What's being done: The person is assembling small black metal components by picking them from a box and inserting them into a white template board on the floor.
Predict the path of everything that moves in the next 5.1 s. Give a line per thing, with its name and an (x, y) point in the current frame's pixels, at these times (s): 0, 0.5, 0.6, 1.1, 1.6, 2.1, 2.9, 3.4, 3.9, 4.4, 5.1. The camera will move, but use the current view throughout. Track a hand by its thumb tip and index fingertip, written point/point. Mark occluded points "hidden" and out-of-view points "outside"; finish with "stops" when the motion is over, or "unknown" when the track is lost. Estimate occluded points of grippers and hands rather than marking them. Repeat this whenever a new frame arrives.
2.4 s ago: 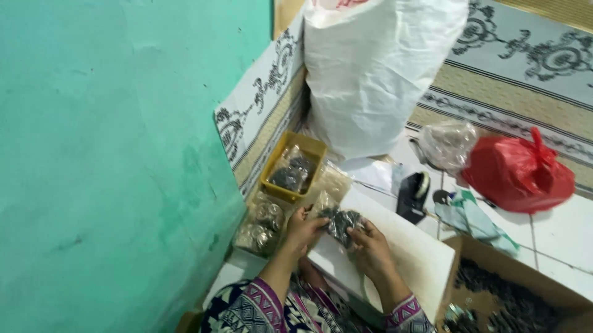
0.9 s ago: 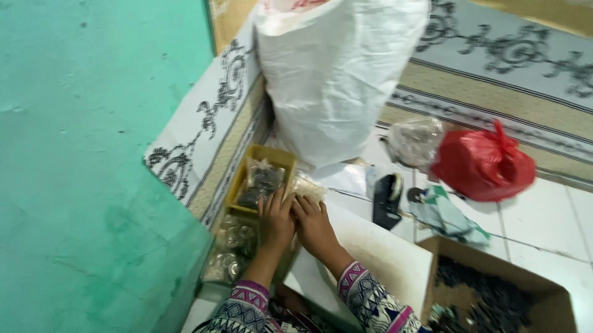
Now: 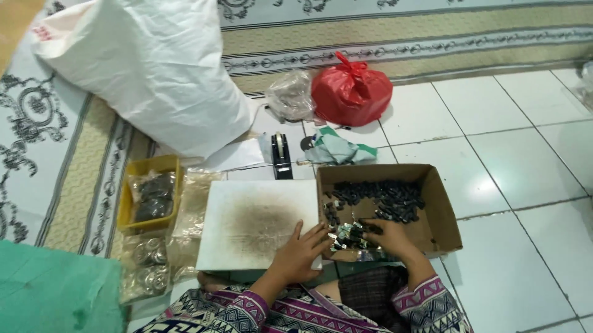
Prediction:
small black component: hidden hidden hidden hidden hidden (360, 212) (317, 236) (289, 266) (276, 269) (279, 270) (272, 278)
left hand: (320, 272)/(333, 240) (340, 265)/(350, 237) (349, 244)/(353, 226) (346, 227)/(347, 227) (346, 222)/(348, 223) (362, 211)/(360, 204) (315, 239)/(317, 233) (290, 277)/(289, 267) (281, 282)/(278, 269) (283, 282)/(280, 270) (273, 291)/(269, 279)
right hand: (366, 239)/(367, 223) (364, 234)/(360, 223) (362, 231)/(361, 224) (366, 227)/(362, 222) (363, 224)/(363, 219) (364, 212)/(362, 211) (318, 241)/(323, 235) (294, 276)/(297, 266) (296, 268)/(295, 258) (287, 276)/(283, 271) (276, 287)/(273, 279)

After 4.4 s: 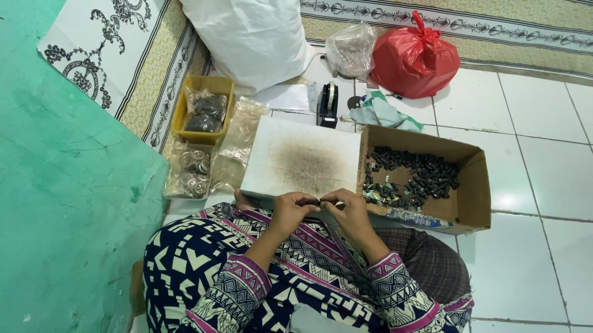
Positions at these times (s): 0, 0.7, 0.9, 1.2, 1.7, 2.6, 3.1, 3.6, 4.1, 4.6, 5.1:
small black component: (314, 202) (307, 207) (299, 200) (295, 185) (280, 166) (275, 161) stops
small black component: hidden hidden hidden hidden hidden hidden hidden hidden (392, 178) (345, 191) (324, 200)
left hand: (317, 210)/(316, 200) (307, 215)/(306, 205) (298, 207)/(297, 196) (288, 191)/(291, 181) (274, 171)/(274, 151) (314, 186)/(327, 173) (392, 186)/(400, 184) (389, 177)/(390, 178) (390, 181)/(393, 177) (342, 194)/(346, 189) (319, 207)/(318, 199)
right hand: (325, 204)/(322, 199) (312, 211)/(310, 205) (301, 207)/(302, 198) (291, 190)/(292, 186) (278, 163)/(279, 161) (384, 192)/(383, 185) (401, 189)/(403, 185) (402, 182)/(399, 186) (394, 182)/(392, 181) (352, 192)/(351, 179) (332, 200)/(332, 182)

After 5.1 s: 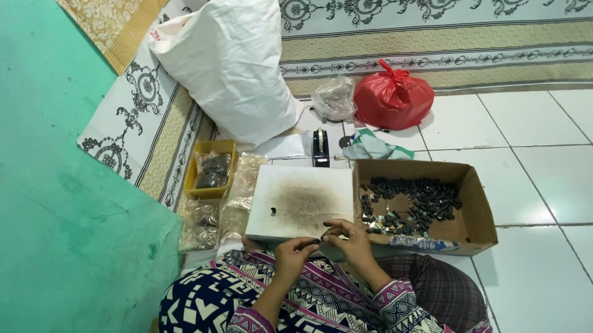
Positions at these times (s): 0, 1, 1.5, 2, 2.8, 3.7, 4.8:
small black component: (320, 240) (319, 238) (319, 241) (321, 241) (318, 231) (274, 196) (274, 202)
left hand: (316, 249)/(315, 241) (317, 244)/(314, 238) (315, 245)/(314, 240) (316, 246)/(316, 239) (311, 235)/(310, 229) (261, 192)/(263, 183) (308, 206)/(310, 198)
right hand: (327, 240)/(324, 223) (318, 238)/(319, 225) (321, 242)/(319, 225) (325, 244)/(324, 229) (317, 232)/(319, 221) (269, 197)/(267, 187) (380, 198)/(377, 187)

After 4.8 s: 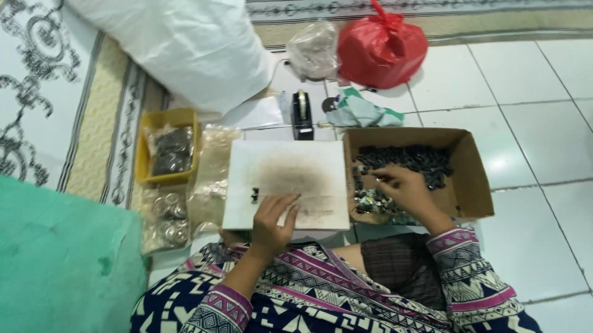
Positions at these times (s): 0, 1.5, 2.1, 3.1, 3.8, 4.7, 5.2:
small black component: hidden (380, 178) (363, 197) (320, 227) (323, 230) (261, 179) (249, 173)
left hand: (299, 204)/(300, 196) (384, 178)/(383, 173) (368, 209)/(362, 201) (318, 236)/(315, 226) (317, 235)/(316, 227) (233, 178)/(237, 173) (233, 168)/(238, 161)
right hand: (378, 185)/(374, 172) (388, 182)/(385, 179) (369, 204)/(371, 191) (328, 231)/(327, 212) (328, 233)/(325, 213) (261, 183)/(262, 166) (250, 174)/(244, 159)

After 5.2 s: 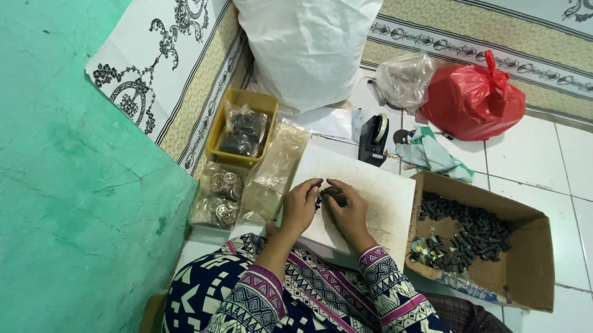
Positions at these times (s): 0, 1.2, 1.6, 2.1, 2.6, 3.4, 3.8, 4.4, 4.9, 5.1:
small black component: hidden hidden hidden hidden hidden (432, 254) (392, 276) (368, 280) (362, 278) (359, 275)
left hand: (315, 186)/(321, 180) (428, 261)/(435, 256) (449, 259)/(449, 252) (445, 257)/(443, 249) (444, 256)/(441, 248) (440, 268)/(432, 253) (397, 288)/(398, 282) (365, 290)/(362, 276) (358, 284)/(358, 275) (355, 284)/(356, 275)
right hand: (326, 197)/(328, 180) (468, 268)/(472, 258) (447, 254)/(449, 247) (460, 252)/(455, 253) (462, 250)/(462, 249) (446, 265)/(442, 259) (402, 285)/(400, 274) (381, 294)/(381, 284) (373, 290)/(371, 283) (369, 289)/(368, 282)

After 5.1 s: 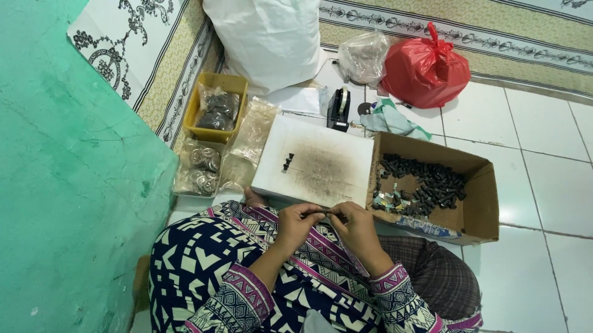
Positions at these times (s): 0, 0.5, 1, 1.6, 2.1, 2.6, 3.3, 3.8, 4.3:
small black component: (325, 211) (320, 179) (308, 147) (298, 146) (300, 153) stops
left hand: (321, 217)/(321, 210) (314, 183)/(314, 177) (291, 141)/(293, 131) (286, 138)/(290, 128) (326, 158)/(327, 152) (414, 206)/(420, 200) (406, 191)/(408, 191) (410, 204)/(413, 193) (407, 197)/(399, 191)
right hand: (331, 217)/(330, 211) (324, 183)/(324, 179) (309, 149)/(311, 145) (302, 147)/(301, 141) (382, 179)/(381, 169) (423, 203)/(426, 197) (427, 199)/(424, 202) (422, 201)/(418, 203) (406, 198)/(402, 193)

